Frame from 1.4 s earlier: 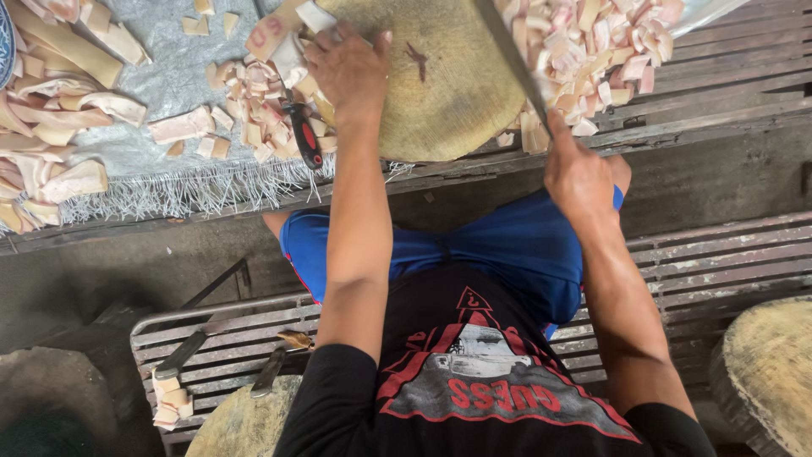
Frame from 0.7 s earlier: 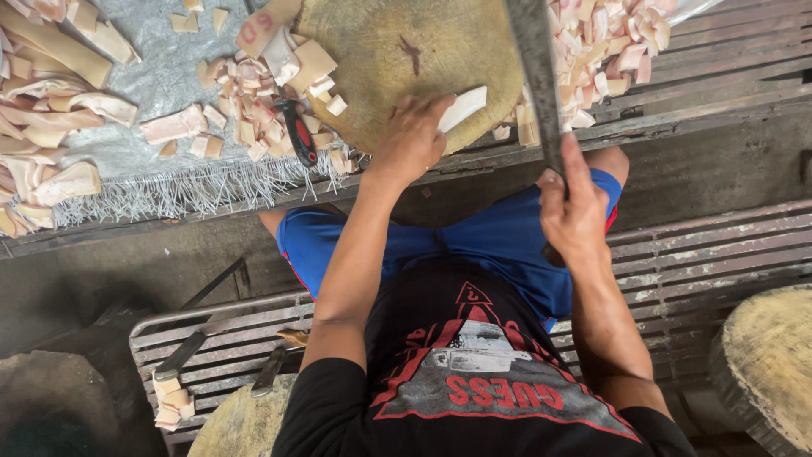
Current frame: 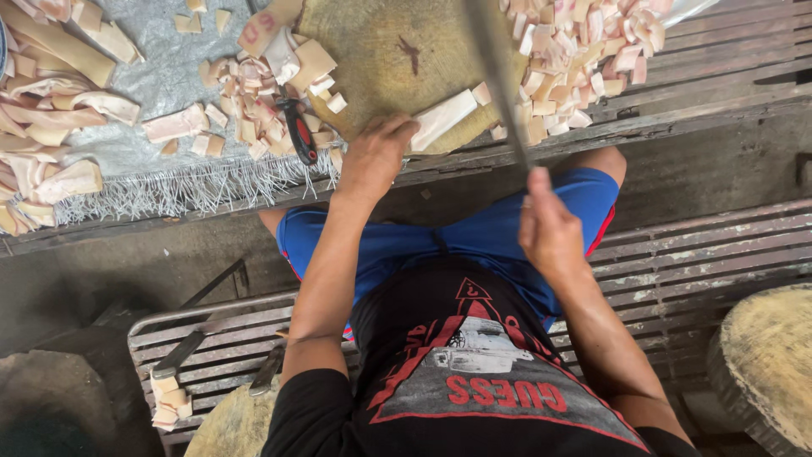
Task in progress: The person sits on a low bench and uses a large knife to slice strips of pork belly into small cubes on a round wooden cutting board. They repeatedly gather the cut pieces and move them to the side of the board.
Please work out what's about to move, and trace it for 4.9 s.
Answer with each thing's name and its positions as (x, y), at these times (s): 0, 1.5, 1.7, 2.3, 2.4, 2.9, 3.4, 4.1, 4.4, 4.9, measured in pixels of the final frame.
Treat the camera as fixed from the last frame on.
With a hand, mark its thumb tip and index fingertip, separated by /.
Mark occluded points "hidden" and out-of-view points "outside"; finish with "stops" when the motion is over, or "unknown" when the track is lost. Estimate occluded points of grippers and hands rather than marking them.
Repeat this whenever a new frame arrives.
large knife: (500, 83) (450, 119) (480, 99) (504, 65) (504, 70) (516, 85) (496, 92) (513, 82) (465, 102) (459, 104)
short pork strip: (311, 65) (311, 65) (311, 65) (304, 54) (306, 53) (319, 53) (457, 127) (448, 126) (453, 121) (449, 119)
left hand: (399, 143)/(414, 125) (421, 136)/(422, 124) (404, 125)/(407, 111) (312, 61)/(298, 38) (312, 69)/(297, 49) (317, 43)/(307, 8) (430, 128)/(430, 108) (429, 126)/(429, 116) (433, 119)/(432, 115) (431, 116)/(431, 113)
right hand: (530, 202)/(538, 163) (511, 216)/(506, 182) (530, 214)/(533, 179) (543, 164)/(549, 129) (541, 168)/(545, 132) (534, 179)/(543, 143) (526, 197)/(535, 157) (545, 207)/(558, 173) (517, 216)/(517, 175) (513, 216)/(513, 178)

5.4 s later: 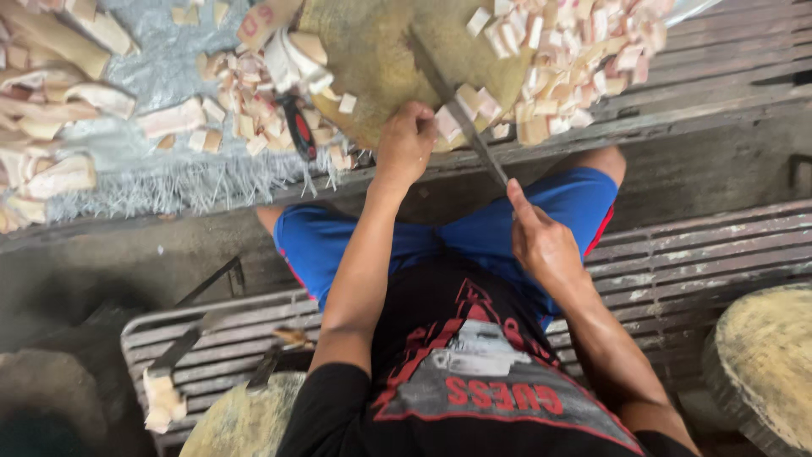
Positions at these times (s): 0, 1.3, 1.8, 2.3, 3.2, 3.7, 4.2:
large knife: (462, 114) (466, 61) (383, 26) (383, 26) (383, 26) (383, 26) (474, 65)
wide pork strip with red stamp: (266, 19) (266, 19) (247, 23) (237, 19) outside stops
pink rectangular pork strip: (171, 119) (171, 119) (171, 119) (171, 119) (162, 118) (333, 33) (423, 73)
curved pork strip: (285, 58) (261, 55) (244, 60) (238, 33) (346, 27) stops
left hand: (432, 118)/(428, 116) (315, 55)/(289, 46) (278, 81)/(205, 61) (253, 53)/(189, 30) (156, 136)/(147, 130) (287, 70)/(289, 64) (391, 79)/(396, 57)
right hand: (518, 223)/(517, 183) (493, 132)/(494, 89) (252, 41)/outside (215, 32)/(204, 2) (98, 133)/(64, 100) (280, 95)/(269, 62) (490, 136)/(495, 118)

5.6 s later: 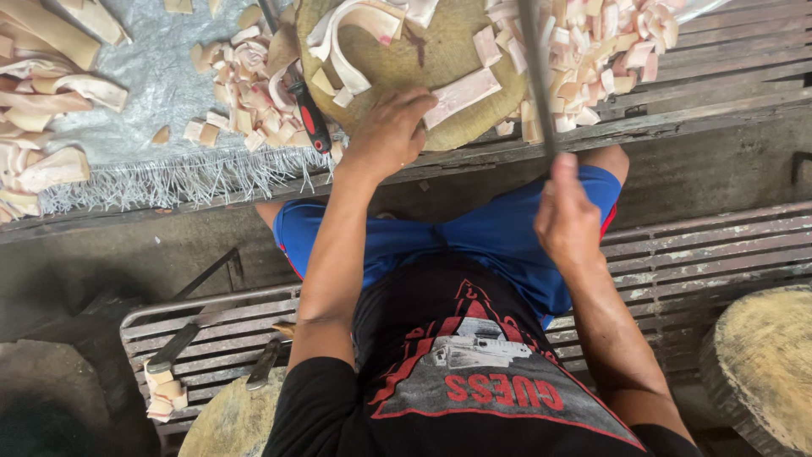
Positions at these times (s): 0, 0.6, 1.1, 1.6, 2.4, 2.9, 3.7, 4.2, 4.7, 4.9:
large knife: (538, 76) (498, 88) (499, 88) (506, 87) (485, 108) (531, 64) (603, 78) (584, 82) (541, 79) (495, 101)
curved pork strip: (353, 32) (353, 32) (353, 32) (353, 32) (358, 21) (374, 47) (481, 111) (471, 117) (465, 116) (461, 117)
left hand: (418, 131)/(430, 100) (423, 110)/(441, 96) (431, 115)/(447, 99) (434, 115)/(444, 102) (358, 75)/(325, 33) (357, 52)/(367, 31) (440, 139)/(459, 114) (434, 147)/(442, 127) (438, 142)/(443, 130) (439, 137)/(443, 130)
right hand: (550, 183)/(569, 150) (541, 201)/(545, 163) (544, 208)/(549, 170) (550, 211)/(558, 175) (546, 209)/(546, 172) (562, 162)/(566, 124) (597, 198)/(623, 164) (578, 205)/(600, 171) (555, 212)/(570, 178) (544, 213)/(547, 175)

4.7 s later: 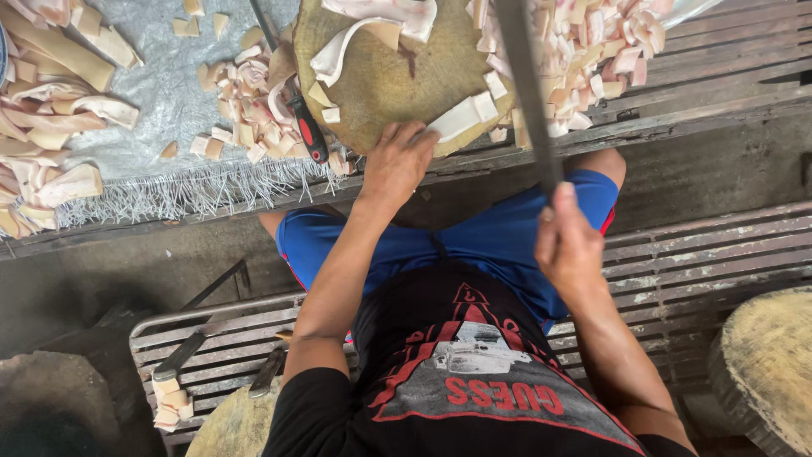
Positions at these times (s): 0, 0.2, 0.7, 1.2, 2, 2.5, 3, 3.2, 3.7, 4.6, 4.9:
large knife: (527, 83) (483, 106) (484, 91) (485, 92) (453, 110) (507, 67) (513, 90) (514, 88) (517, 88) (530, 86) (491, 85)
curved pork strip: (455, 121) (451, 122) (434, 125) (428, 128) (429, 123) hidden hidden hidden hidden hidden hidden
thin curved pork strip: (343, 43) (343, 43) (343, 43) (343, 43) (343, 43) (350, 39) (375, 66) (460, 117) (455, 119) (437, 125) (437, 122)
left hand: (429, 147)/(434, 136) (430, 143)/(433, 135) (415, 157)/(411, 138) (416, 154)/(412, 141) (359, 102)/(357, 78) (350, 55)/(341, 32) (391, 89)/(391, 65) (429, 136)/(442, 107) (436, 149)/(427, 117) (405, 164)/(410, 140) (411, 151)/(416, 138)
right hand: (546, 213)/(559, 178) (536, 214)/(536, 177) (538, 215)/(543, 178) (532, 221)/(539, 191) (518, 226)/(516, 191) (556, 184)/(557, 147) (547, 200)/(557, 163) (548, 202)/(558, 163) (545, 212)/(559, 179) (542, 214)/(558, 179) (538, 211)/(547, 177)

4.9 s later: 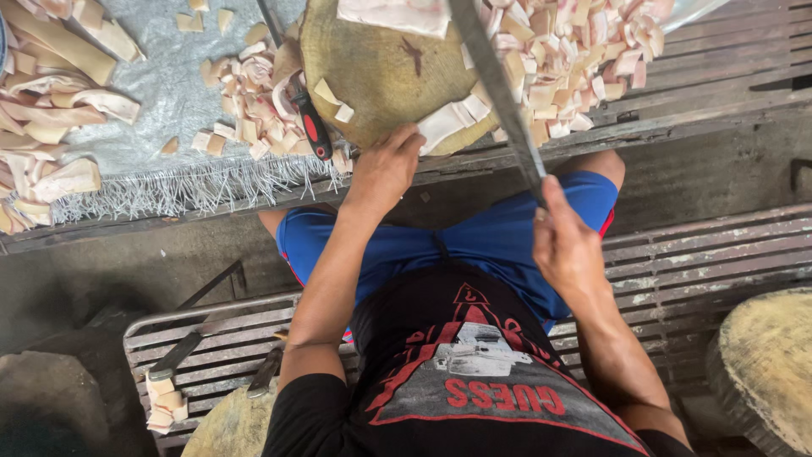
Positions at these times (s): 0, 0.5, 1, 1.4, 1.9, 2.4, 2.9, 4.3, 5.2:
large knife: (496, 89) (520, 89) (518, 97) (469, 103) (502, 85) (509, 83) (470, 108) (450, 122) (497, 87)
wide pork strip with red stamp: (393, 13) (393, 13) (393, 13) (393, 13) (405, 14) (448, 119) (446, 132) (428, 131) (432, 126)
left hand: (416, 154)/(420, 140) (423, 148)/(426, 137) (425, 147)/(424, 136) (392, 128)/(396, 110) (415, 37)/outside (435, 150)/(430, 116) (422, 164)/(425, 131) (404, 172)/(405, 150) (417, 158)/(417, 141)
right hand: (542, 214)/(552, 180) (553, 221)/(565, 187) (539, 219)/(553, 190) (524, 227)/(528, 192) (557, 195)/(556, 156) (548, 192)/(557, 151) (527, 205)/(525, 164) (511, 214)/(510, 175) (518, 206)/(533, 172)

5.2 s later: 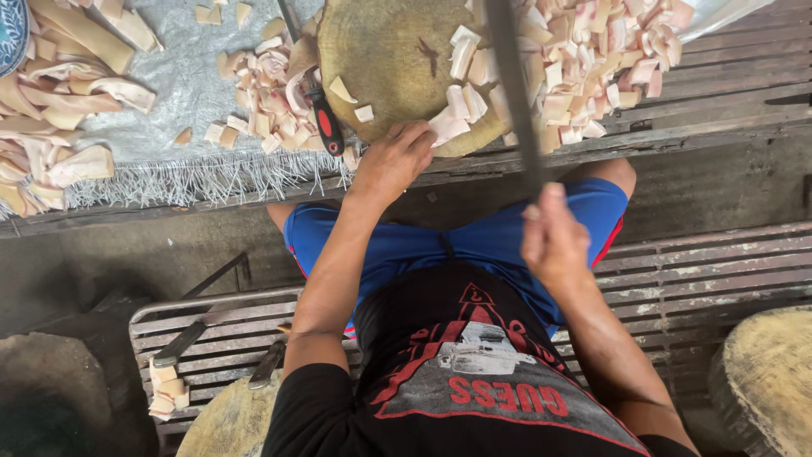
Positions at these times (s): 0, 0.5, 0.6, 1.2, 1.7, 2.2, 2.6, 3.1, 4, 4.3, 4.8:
large knife: (514, 89) (489, 99) (453, 116) (460, 104) (521, 61) (380, 68) (318, 70) (431, 56) (482, 94) (536, 84) (522, 84)
long tapered pork strip: (302, 65) (302, 65) (302, 65) (302, 65) (302, 65) (270, 63) (275, 65) (342, 52) (456, 121) (471, 104) (461, 126)
left hand: (430, 156)/(430, 139) (436, 152)/(433, 138) (436, 152)/(432, 139) (427, 151)/(425, 138) (445, 121)/(450, 93) (296, 89)/(275, 65) (291, 88)/(271, 69) (335, 64)/(344, 47) (428, 149)/(419, 125) (432, 142)/(425, 122) (430, 149)/(417, 132)
right hand: (528, 209)/(545, 175) (523, 214)/(533, 180) (514, 220)/(509, 183) (525, 215)/(525, 181) (572, 153)/(569, 113) (424, 138)/(414, 89) (370, 136)/(362, 93) (455, 140)/(465, 87) (536, 207)/(535, 166) (560, 196)/(574, 161) (555, 205)/(568, 170)

